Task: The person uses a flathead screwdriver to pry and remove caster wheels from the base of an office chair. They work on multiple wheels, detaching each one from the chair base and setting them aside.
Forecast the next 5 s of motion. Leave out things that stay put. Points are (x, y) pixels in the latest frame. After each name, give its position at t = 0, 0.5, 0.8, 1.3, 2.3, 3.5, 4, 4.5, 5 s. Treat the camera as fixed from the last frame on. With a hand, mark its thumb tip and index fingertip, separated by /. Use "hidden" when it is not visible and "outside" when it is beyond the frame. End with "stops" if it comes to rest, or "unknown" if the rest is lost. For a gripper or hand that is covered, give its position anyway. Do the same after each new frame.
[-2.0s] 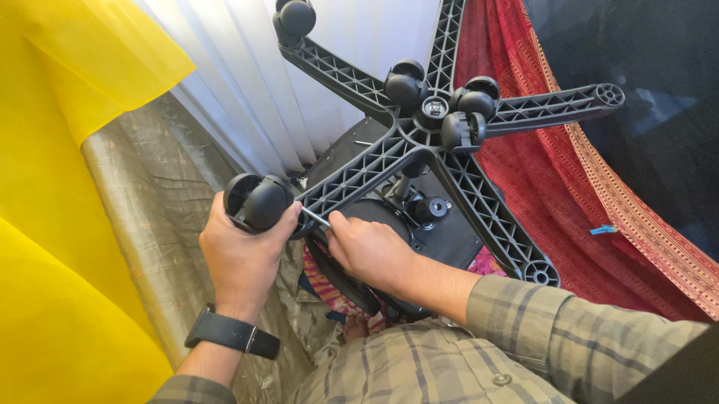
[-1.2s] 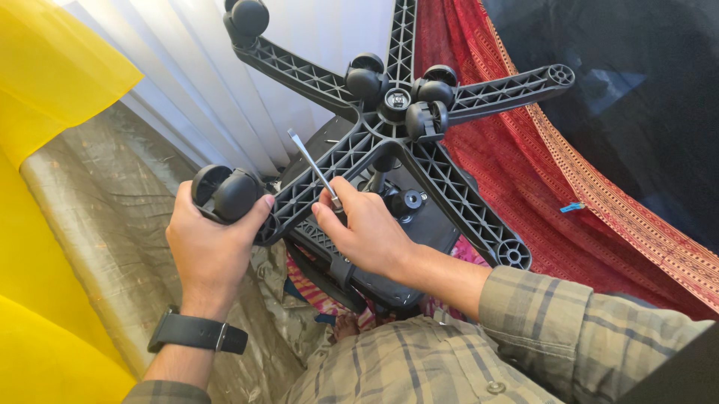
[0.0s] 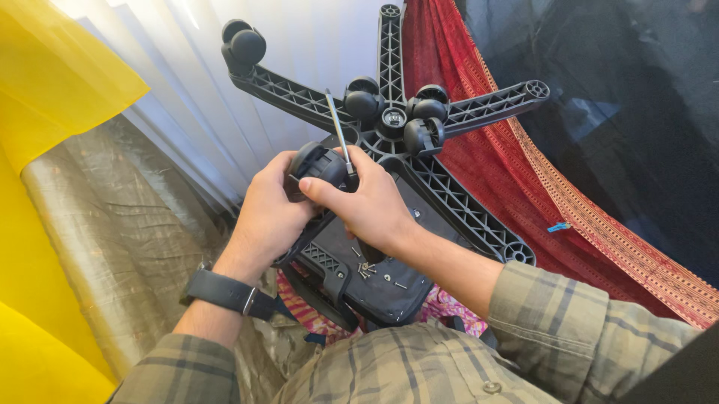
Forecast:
flathead screwdriver: (349, 166) (413, 149) (423, 132) (424, 143) (386, 118) (382, 119) (355, 129) (342, 167) (352, 173)
black caster wheel: (319, 168) (384, 119) (373, 108) (369, 132) (373, 144) (382, 137) (398, 142) (415, 147) (415, 147)
black five-legged chair base: (391, 130) (391, 130) (391, 130) (391, 130) (391, 130) (402, 132) (406, 128) (398, 126) (397, 130)
left hand: (322, 196)/(314, 166) (306, 187)/(299, 181) (348, 142)/(332, 109) (375, 150)/(361, 127) (385, 170)/(362, 140) (351, 177)/(334, 176) (326, 191)/(336, 184) (341, 197)/(355, 188) (364, 211)/(378, 211)
right hand: (309, 189)/(325, 169) (389, 119)/(387, 130) (387, 93)/(384, 115) (394, 114)/(395, 131) (368, 143)/(382, 139) (379, 159)/(387, 129) (359, 165)/(364, 143) (350, 199)/(357, 183) (365, 212)/(371, 191)

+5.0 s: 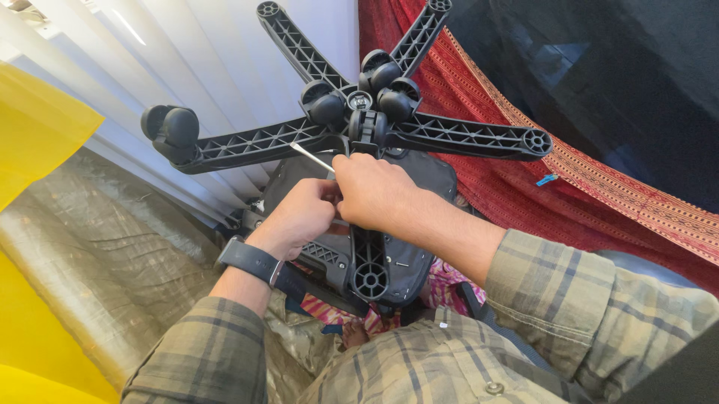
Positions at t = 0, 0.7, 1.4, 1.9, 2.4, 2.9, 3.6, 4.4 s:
flathead screwdriver: (326, 166) (338, 176) (349, 180) (326, 182) (288, 207) (280, 221) (284, 225) (286, 228)
black caster wheel: (171, 127) (171, 127) (188, 167) (184, 180) (193, 191) (193, 197) (189, 201) (193, 204)
left hand: (345, 203)/(360, 200) (208, 195)/(196, 201) (224, 189)/(201, 166) (225, 202)/(191, 191) (229, 216)/(212, 202) (233, 222)/(219, 210) (229, 227)/(202, 225) (224, 233)/(209, 225)
right hand: (346, 204)/(348, 182) (367, 207)/(361, 187) (385, 214)/(375, 188) (352, 204)/(350, 192) (316, 226)/(304, 215) (307, 242)/(287, 221) (314, 242)/(291, 226) (302, 242)/(289, 228)

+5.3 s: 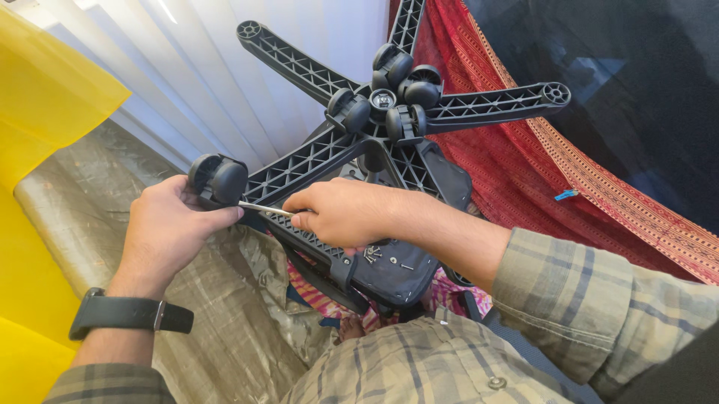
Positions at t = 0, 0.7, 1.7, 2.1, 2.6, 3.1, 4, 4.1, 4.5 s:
flathead screwdriver: (281, 212) (274, 215) (273, 218) (275, 218) (274, 220) (277, 219) (286, 231) stops
left hand: (237, 213)/(219, 195) (235, 210)/(213, 201) (234, 209)/(216, 192) (236, 211)/(219, 192) (237, 211)/(222, 196) (238, 211)/(223, 196) (250, 217)/(231, 201) stops
right hand: (293, 222)/(285, 216) (298, 238)/(286, 212) (292, 241)/(283, 214) (293, 241)/(281, 212) (296, 247)/(282, 212) (297, 247)/(289, 219) (301, 256)/(307, 241) (303, 258)/(309, 242) (308, 256)/(313, 236)

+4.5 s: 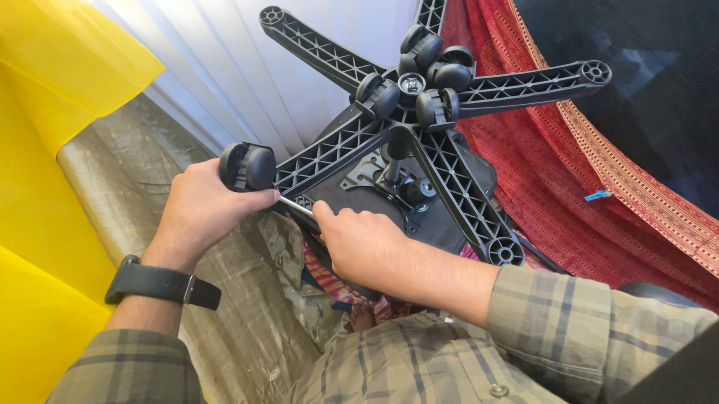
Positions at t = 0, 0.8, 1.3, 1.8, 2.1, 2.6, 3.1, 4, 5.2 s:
flathead screwdriver: (306, 211) (306, 212) (301, 205) (296, 201) (296, 200) (296, 199) (297, 200) (299, 206) (304, 210)
black caster wheel: (247, 167) (251, 171) (249, 169) (248, 175) (246, 175) (244, 174) (243, 174) (249, 186) (245, 184)
left hand: (273, 197)/(256, 180) (277, 199)/(258, 177) (279, 199)/(259, 178) (283, 199)/(255, 180) (281, 196)/(252, 178) (278, 196)/(255, 180) (276, 196)/(254, 181) (283, 209)/(262, 192) (279, 204)/(258, 185)
right hand: (327, 240)/(332, 221) (320, 235)/(327, 218) (328, 234)/(329, 215) (330, 224)/(322, 207) (318, 228)/(320, 208) (314, 227)/(322, 207) (315, 229)/(321, 206) (327, 236)/(324, 214) (330, 241)/(330, 219)

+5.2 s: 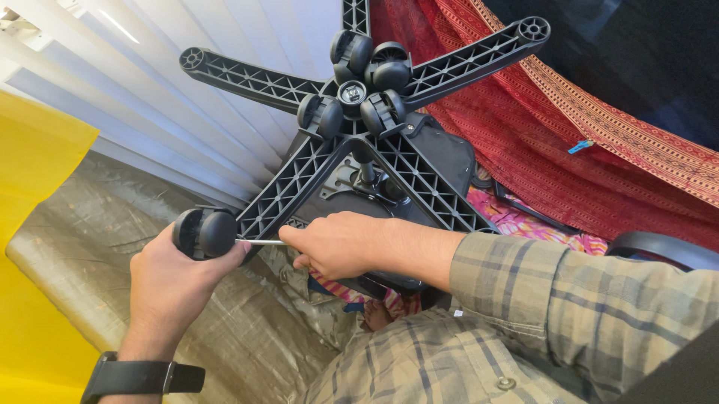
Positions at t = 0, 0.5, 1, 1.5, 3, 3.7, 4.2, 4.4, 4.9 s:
left hand: (244, 244)/(219, 230) (240, 245)/(218, 234) (237, 233)/(216, 238) (234, 231)/(212, 234) (235, 231)/(212, 236) (239, 237)/(217, 235) (239, 240)/(215, 238) (240, 242)/(215, 239) (246, 243)/(218, 245)

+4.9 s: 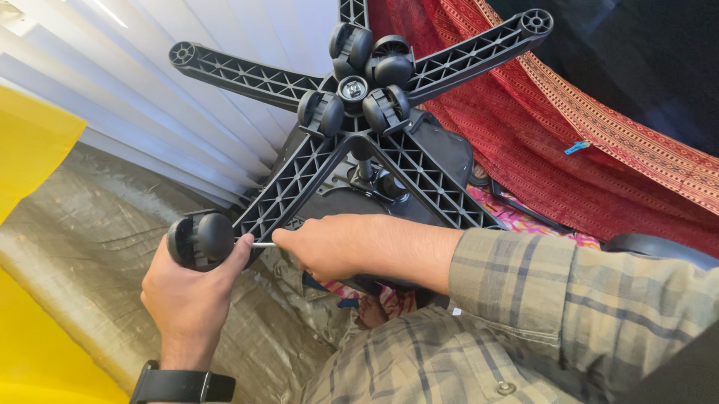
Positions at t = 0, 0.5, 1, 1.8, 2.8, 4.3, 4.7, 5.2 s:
black caster wheel: (201, 239) (202, 238) (204, 236) (191, 229) (190, 249) (185, 253) (188, 246) (168, 239)
left hand: (245, 237)/(215, 238) (241, 232)/(212, 234) (240, 231)/(209, 232) (245, 236)/(192, 221) (230, 256)/(169, 218) (235, 245)/(187, 234) (236, 237)/(189, 230) (221, 232)/(172, 219)
right hand: (313, 272)/(293, 247) (305, 268)/(296, 245) (298, 259)/(296, 239) (310, 267)/(306, 241) (321, 281)/(304, 251) (323, 280)/(311, 259) (299, 270)/(300, 251) (293, 276)/(299, 256)

